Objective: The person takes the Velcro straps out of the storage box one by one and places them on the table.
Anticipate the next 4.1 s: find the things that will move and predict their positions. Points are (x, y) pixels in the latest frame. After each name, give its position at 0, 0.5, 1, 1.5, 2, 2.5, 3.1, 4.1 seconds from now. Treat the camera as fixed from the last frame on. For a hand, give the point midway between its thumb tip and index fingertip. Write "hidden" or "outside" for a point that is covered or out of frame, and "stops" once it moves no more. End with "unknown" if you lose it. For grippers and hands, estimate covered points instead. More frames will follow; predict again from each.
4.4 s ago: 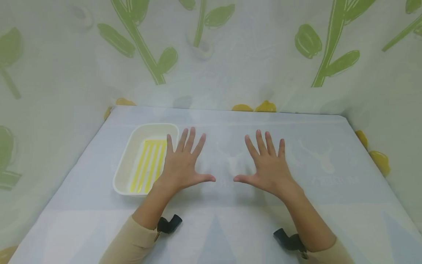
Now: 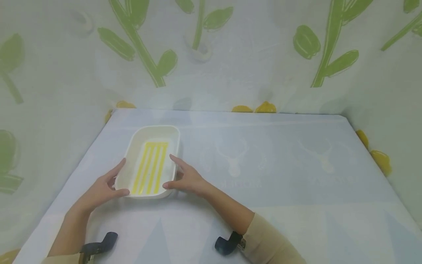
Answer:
white plastic storage box: (148, 161) (154, 160) (158, 159) (163, 158) (170, 158) (177, 157) (188, 156) (202, 156)
yellow Velcro strap: (141, 168) (146, 167) (149, 166) (154, 165) (160, 164) (168, 163) (176, 162) (189, 163)
yellow Velcro strap: (147, 168) (152, 167) (155, 167) (159, 165) (166, 164) (173, 163) (182, 162) (195, 163)
left hand: (125, 175) (132, 174) (136, 174) (142, 172) (149, 171) (158, 170) (168, 168) unknown
right hand: (164, 170) (171, 168) (175, 168) (181, 167) (188, 166) (197, 166) (206, 166) (222, 166)

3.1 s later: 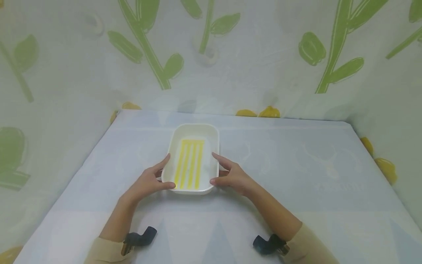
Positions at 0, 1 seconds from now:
white plastic storage box: (192, 158) (206, 159)
yellow Velcro strap: (179, 164) (193, 165)
yellow Velcro strap: (186, 164) (199, 165)
right hand: (210, 168) (226, 169)

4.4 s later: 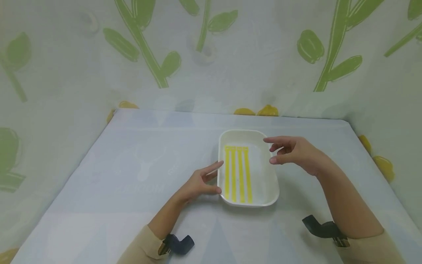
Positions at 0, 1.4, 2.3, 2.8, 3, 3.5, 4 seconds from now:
yellow Velcro strap: (227, 172) (227, 172) (228, 173) (225, 168) (227, 166) (231, 162) (237, 156)
right hand: (265, 150) (227, 145) (225, 154) (226, 147) (226, 144) (225, 138) (231, 131)

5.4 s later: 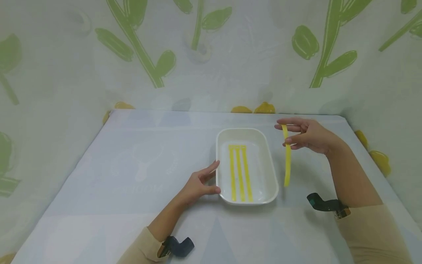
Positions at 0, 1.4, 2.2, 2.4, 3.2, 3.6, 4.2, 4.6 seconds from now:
yellow Velcro strap: (288, 155) (280, 173) stops
right hand: (279, 132) (273, 154) (274, 158) (274, 157) (273, 140) (267, 137) (251, 130) (238, 129)

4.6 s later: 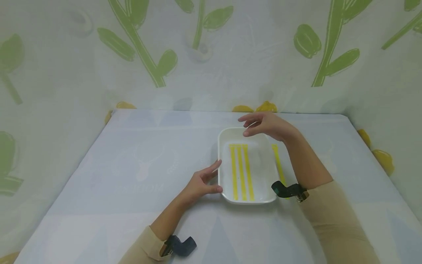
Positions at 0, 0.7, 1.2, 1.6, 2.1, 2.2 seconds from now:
yellow Velcro strap: (234, 172) (234, 172) (234, 172) (233, 174) (227, 167) (229, 167)
right hand: (240, 128) (230, 143) (229, 151) (228, 153) (223, 146) (222, 145)

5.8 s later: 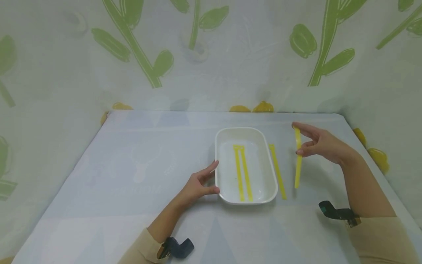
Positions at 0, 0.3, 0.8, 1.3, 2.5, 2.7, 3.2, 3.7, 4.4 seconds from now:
yellow Velcro strap: (299, 157) (300, 163) (294, 172) (290, 171) stops
right hand: (294, 138) (294, 145) (288, 152) (285, 152) (282, 158) (282, 158) (281, 153) (277, 147) (265, 133)

